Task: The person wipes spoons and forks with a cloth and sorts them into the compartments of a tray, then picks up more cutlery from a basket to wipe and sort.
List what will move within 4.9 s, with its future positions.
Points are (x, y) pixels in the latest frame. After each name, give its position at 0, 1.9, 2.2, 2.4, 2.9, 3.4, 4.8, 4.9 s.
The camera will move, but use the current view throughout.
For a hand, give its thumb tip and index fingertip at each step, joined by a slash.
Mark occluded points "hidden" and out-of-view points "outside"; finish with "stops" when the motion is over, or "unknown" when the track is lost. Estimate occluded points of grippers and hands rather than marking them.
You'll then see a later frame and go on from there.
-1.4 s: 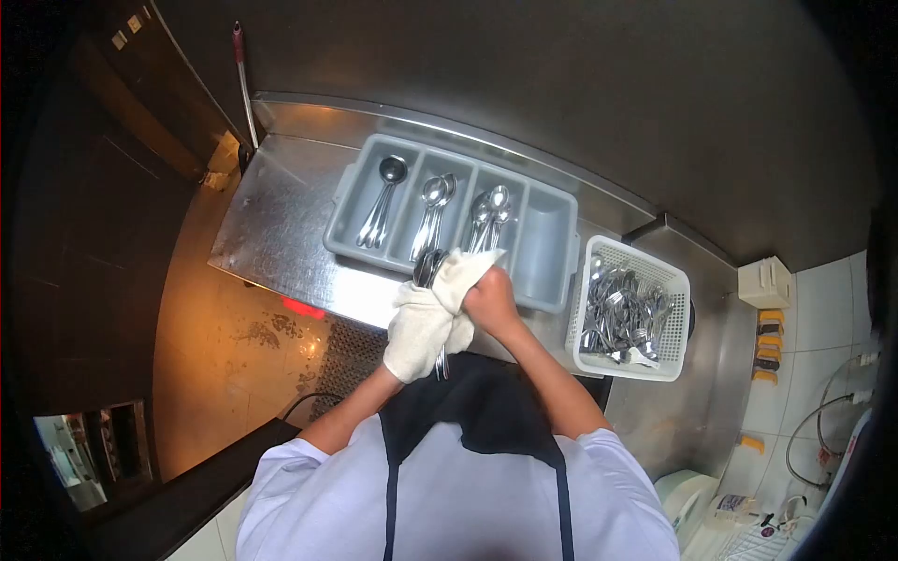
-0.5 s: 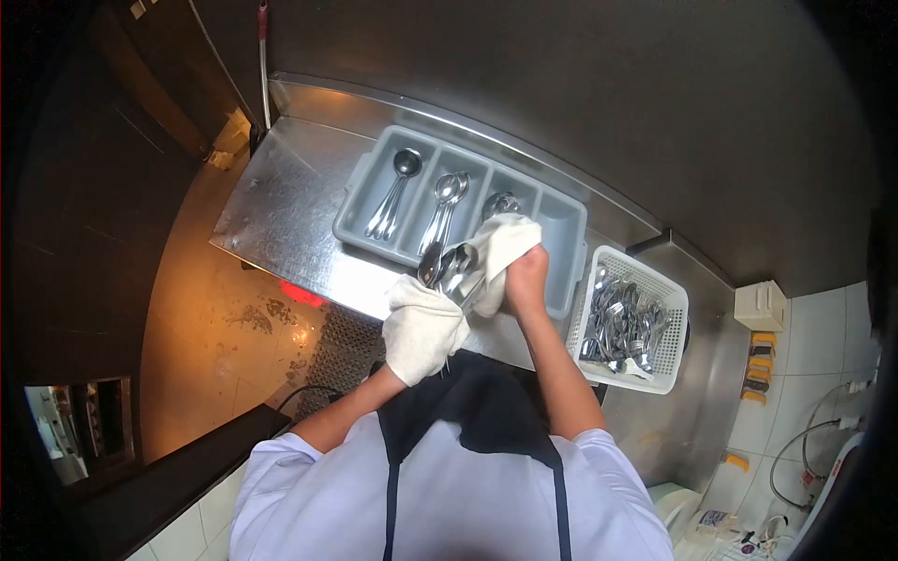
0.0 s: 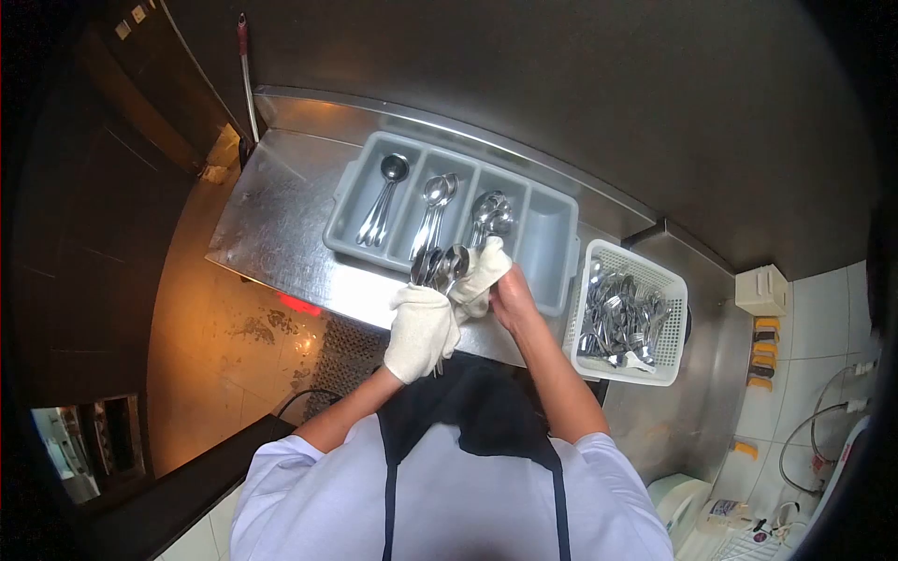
white cloth: (438, 314) (369, 322) (371, 313) (382, 315) (426, 309) (431, 314) (395, 317) (393, 314)
bunch of metal spoons: (438, 271) (343, 276) (349, 277) (366, 266) (428, 260) (428, 261) (389, 263) (387, 263)
left hand: (422, 309)/(416, 311) (374, 305)/(372, 323) (375, 309)/(371, 328) (389, 317)/(388, 329) (438, 306)/(440, 302) (440, 301)/(438, 308) (407, 294)/(408, 308) (412, 300)/(411, 316)
right hand: (485, 251)/(471, 251) (384, 261)/(376, 266) (370, 259)/(367, 264) (398, 256)/(393, 255) (475, 237)/(464, 231) (469, 255)/(456, 262) (406, 266)/(399, 256) (408, 263)/(399, 252)

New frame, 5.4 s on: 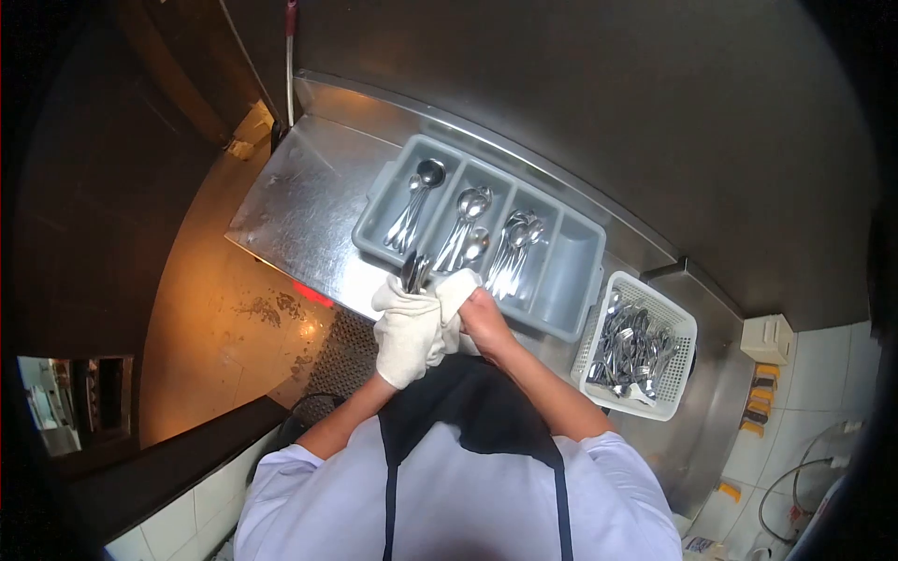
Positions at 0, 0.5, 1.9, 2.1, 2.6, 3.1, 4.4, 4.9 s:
white cloth: (418, 325) (437, 323) (447, 334) stops
bunch of metal spoons: (414, 273) (451, 272) (460, 276) (447, 278) (453, 279) (464, 274) (462, 277) (489, 270)
left hand: (437, 310)/(438, 313) (461, 312)/(456, 325) (467, 309)/(457, 344) (462, 316)/(454, 338) (453, 337)/(456, 334) (468, 314)/(460, 343) (456, 318)/(449, 318) (462, 328)/(462, 320)
right hand: (454, 289)/(439, 293) (472, 281)/(465, 271) (473, 289)/(468, 283) (494, 271)/(487, 263) (482, 281)/(468, 279) (472, 288)/(466, 280) (474, 290)/(468, 280) (515, 259)/(508, 249)

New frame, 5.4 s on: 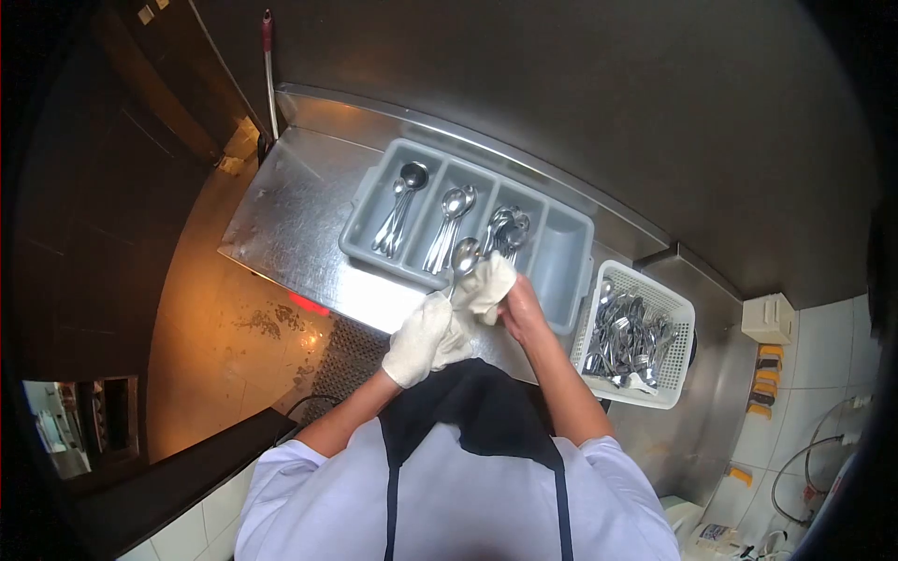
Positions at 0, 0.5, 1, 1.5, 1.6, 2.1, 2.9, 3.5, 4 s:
white cloth: (441, 325) (425, 331) (418, 331) (350, 339) (360, 348) (384, 390) (399, 404) (399, 383) (410, 382)
large round metal serving spoon: hidden hidden hidden hidden hidden hidden hidden (679, 303) (651, 285)
left hand: (453, 322)/(449, 320) (452, 333)/(446, 319) (429, 302)/(445, 298) (283, 298)/(323, 290) (286, 309)/(324, 300) (329, 375)/(357, 356) (338, 389)/(357, 368) (360, 369)/(373, 352) (381, 370)/(387, 354)
right hand: (492, 269)/(481, 267) (455, 280)/(440, 279) (463, 282)/(457, 285) (592, 343)/(589, 337) (618, 353)/(611, 347) (709, 485)/(714, 481) (635, 316)/(648, 305) (687, 297)/(686, 294) (661, 285)/(660, 278)

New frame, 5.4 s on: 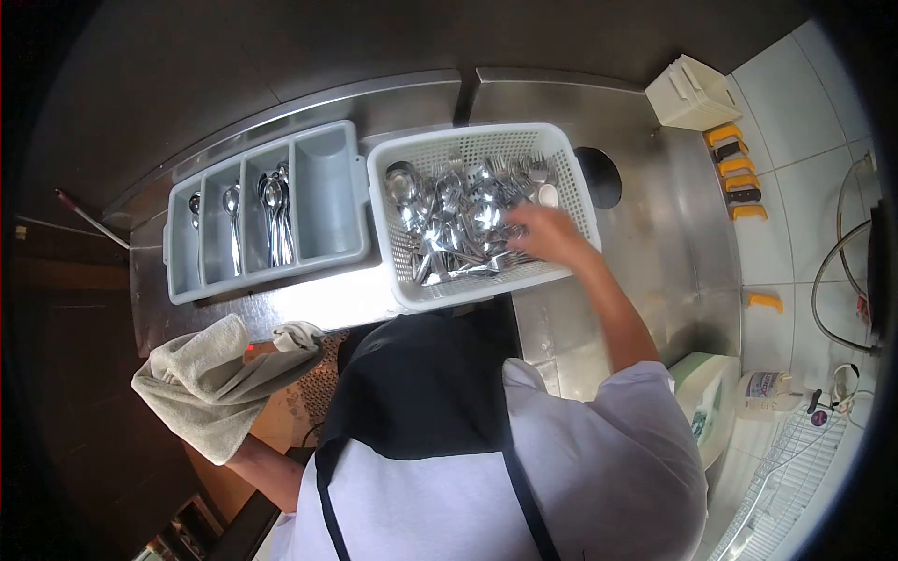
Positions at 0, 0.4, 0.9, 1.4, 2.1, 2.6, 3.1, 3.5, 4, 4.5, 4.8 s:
white cloth: (217, 384) (218, 381) (225, 380) (254, 353) (423, 282) (374, 282) (371, 283) (364, 278) (383, 272) (373, 282) (370, 286)
left hand: (172, 382)/(182, 369) (176, 377)/(186, 364) (180, 370)/(189, 359) (213, 323)/(224, 311) (451, 250)/(463, 241) (371, 239)/(396, 232) (374, 240)/(391, 226) (351, 234)/(383, 232) (389, 224)/(406, 238) (370, 244)/(382, 238) (361, 242)/(374, 235)
right hand: (518, 238)/(512, 224) (475, 222)/(463, 207) (548, 253)/(562, 242) (581, 208)/(584, 204) (489, 200)/(486, 181) (485, 248)/(487, 236) (495, 198)/(500, 190) (523, 145)/(524, 140) (507, 202)/(505, 193) (509, 198)/(512, 197) (504, 165)/(502, 162)

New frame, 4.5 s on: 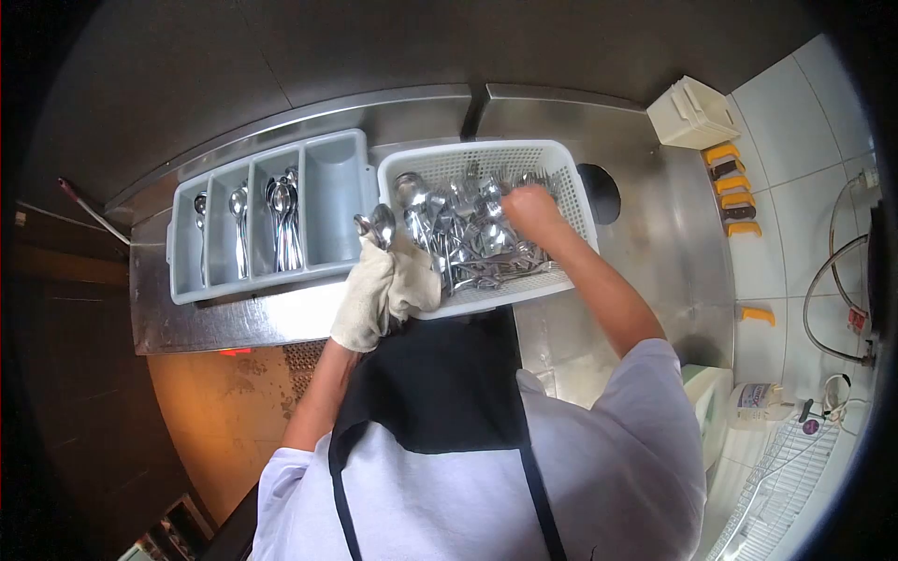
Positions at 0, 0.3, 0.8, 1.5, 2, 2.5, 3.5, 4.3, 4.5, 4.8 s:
white cloth: (384, 290) (381, 294) (370, 295) (361, 298) (370, 299) (371, 295) (376, 293) (368, 294) (373, 294) (376, 293)
bunch of metal spoons: (377, 230) (372, 235) (346, 244) (332, 256) (344, 252) (343, 253) (354, 247) (350, 246) (358, 246) (363, 238)
left hand: (383, 253)/(394, 248) (374, 251)/(386, 245) (351, 259)/(380, 257) (337, 268)/(365, 259) (346, 267)/(371, 253) (345, 266)/(368, 251) (352, 264)/(378, 255) (352, 260)/(379, 252) (358, 257)/(381, 246) (357, 255)/(384, 258)
right hand: (514, 212)/(517, 212) (512, 181)/(510, 178) (539, 174)/(526, 159) (460, 209)/(462, 196) (483, 235)/(485, 226) (516, 268)/(523, 254) (475, 209)/(470, 187) (506, 252)/(508, 247) (516, 246)/(518, 241) (529, 227)/(531, 219)

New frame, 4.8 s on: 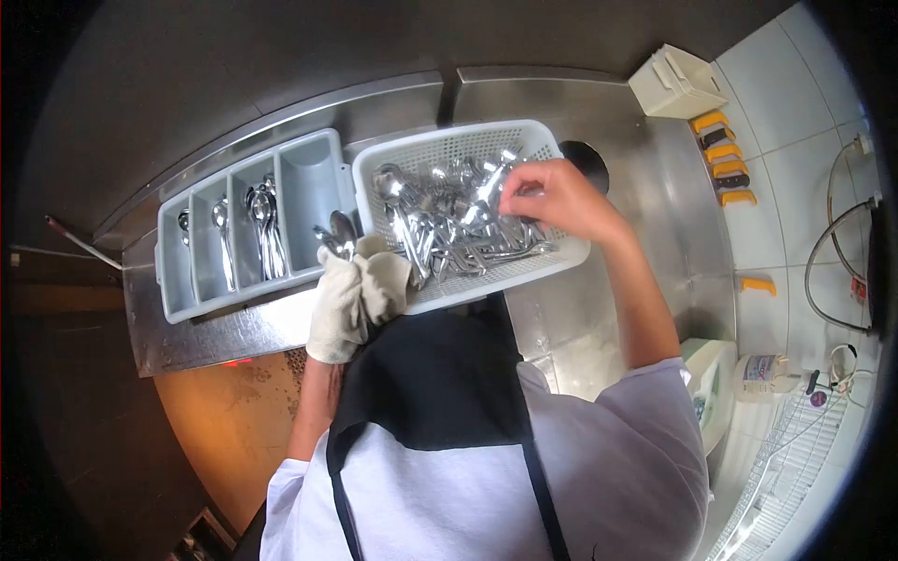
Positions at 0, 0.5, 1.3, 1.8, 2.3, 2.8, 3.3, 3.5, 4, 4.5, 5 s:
white cloth: (358, 295) (378, 292) (349, 299) (351, 294) (357, 294) (348, 293) (350, 296) (358, 294) stops
bunch of metal spoons: (340, 240) (367, 225) (323, 250) (348, 229) (343, 230) (329, 243) (328, 248) (341, 242) (345, 231) (345, 234) (337, 242)
bunch of metal forks: hidden hidden hidden hidden hidden hidden hidden hidden hidden (503, 168) (518, 133)
left hand: (335, 258)/(363, 259) (371, 241)/(384, 236) (333, 277)/(343, 263) (342, 245)/(363, 257) (355, 257)/(359, 262) (337, 270)/(355, 264) (337, 279)/(359, 264) (341, 270)/(362, 258) (344, 257)/(360, 250) (366, 265)/(371, 252) (356, 272)/(359, 261)
right hand: (506, 214)/(509, 205) (415, 206)/(403, 207) (543, 166)/(545, 158) (429, 186)/(421, 186) (419, 179)/(418, 175) (473, 166)/(462, 157) (459, 223)/(465, 209) (469, 219)/(465, 211) (481, 178)/(484, 173) (478, 182)/(495, 182) (496, 154)/(501, 154)

